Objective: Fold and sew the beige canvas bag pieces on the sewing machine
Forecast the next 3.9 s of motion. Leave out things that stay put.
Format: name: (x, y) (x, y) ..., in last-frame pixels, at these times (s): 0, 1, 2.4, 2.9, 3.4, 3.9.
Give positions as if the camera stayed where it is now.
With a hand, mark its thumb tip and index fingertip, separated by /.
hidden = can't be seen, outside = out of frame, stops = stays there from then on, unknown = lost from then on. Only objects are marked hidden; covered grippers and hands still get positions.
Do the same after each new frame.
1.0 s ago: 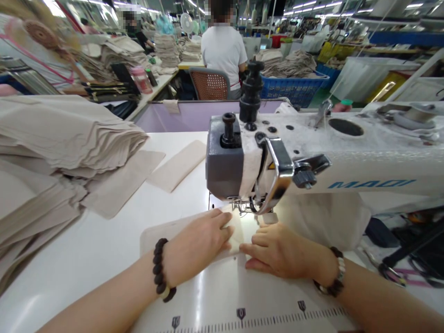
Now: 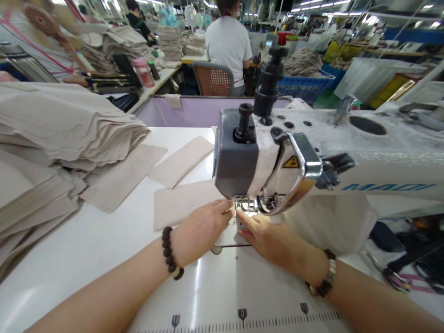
folded beige canvas piece: (189, 201) (197, 163) stops
folded beige canvas piece: hidden hidden (281, 331) (224, 264) (210, 264) (211, 271)
right hand: (241, 231)/(240, 215) (246, 229)/(244, 222) outside (277, 278)/(279, 227) (258, 273)/(247, 253) (255, 267)/(249, 253)

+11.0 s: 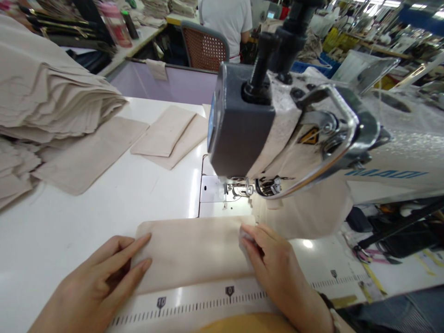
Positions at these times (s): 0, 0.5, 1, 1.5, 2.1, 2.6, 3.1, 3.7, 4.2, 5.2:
folded beige canvas piece: (196, 252) (200, 250) (203, 248) (201, 249) (204, 213) (218, 198) (217, 189) (211, 180) (210, 174) (196, 168)
right hand: (249, 239)/(240, 233) (246, 236)/(247, 224) (221, 250)/(213, 233) (210, 268)/(208, 232) (238, 241)/(227, 231) (241, 222)/(232, 217) (239, 216)/(233, 215) (238, 222)/(233, 220) (237, 214)/(233, 210) (241, 215)/(232, 212)

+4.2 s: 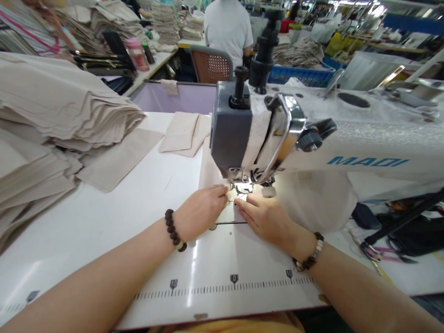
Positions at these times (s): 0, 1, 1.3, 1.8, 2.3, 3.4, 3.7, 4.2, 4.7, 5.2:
folded beige canvas piece: (215, 173) (203, 168) (185, 212) (186, 204) (188, 180) (199, 209) (217, 204) (221, 191) (218, 183) (216, 179)
right hand: (240, 209)/(237, 206) (243, 210)/(236, 207) (245, 221)/(238, 220) (246, 218)/(242, 221) (247, 209)/(238, 207) (248, 212)/(237, 207) (246, 216)/(238, 212) (245, 212)/(234, 207) stops

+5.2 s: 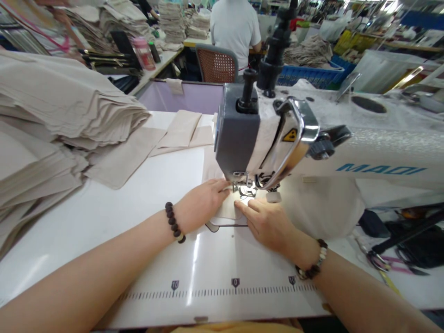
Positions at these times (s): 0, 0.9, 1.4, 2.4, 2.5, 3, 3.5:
folded beige canvas piece: (219, 180) (215, 164) (215, 164) (189, 210) (190, 206) (190, 182) (195, 179)
left hand: (226, 201)/(229, 202) (228, 195)/(233, 196) (228, 191)/(232, 194) (232, 232)/(237, 224) (231, 227)/(236, 220) (229, 200)/(233, 201) (228, 198)/(234, 190)
right hand: (248, 213)/(237, 206) (248, 212)/(236, 199) (249, 212)/(236, 199) (250, 229)/(243, 229) (250, 224)/(243, 225) (250, 213)/(237, 200) (251, 214)/(237, 202)

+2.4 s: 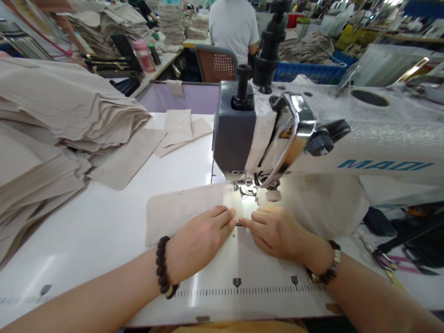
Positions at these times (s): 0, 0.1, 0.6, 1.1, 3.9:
folded beige canvas piece: (191, 210) (191, 206) (192, 182) (196, 179) (203, 149)
left hand: (233, 232)/(238, 223) (232, 226)/(237, 220) (230, 199)/(234, 200) (229, 197)/(235, 189) unknown
right hand: (252, 228)/(245, 229) (251, 224)/(245, 225) (251, 212)/(238, 199) (252, 214)/(238, 201) unknown

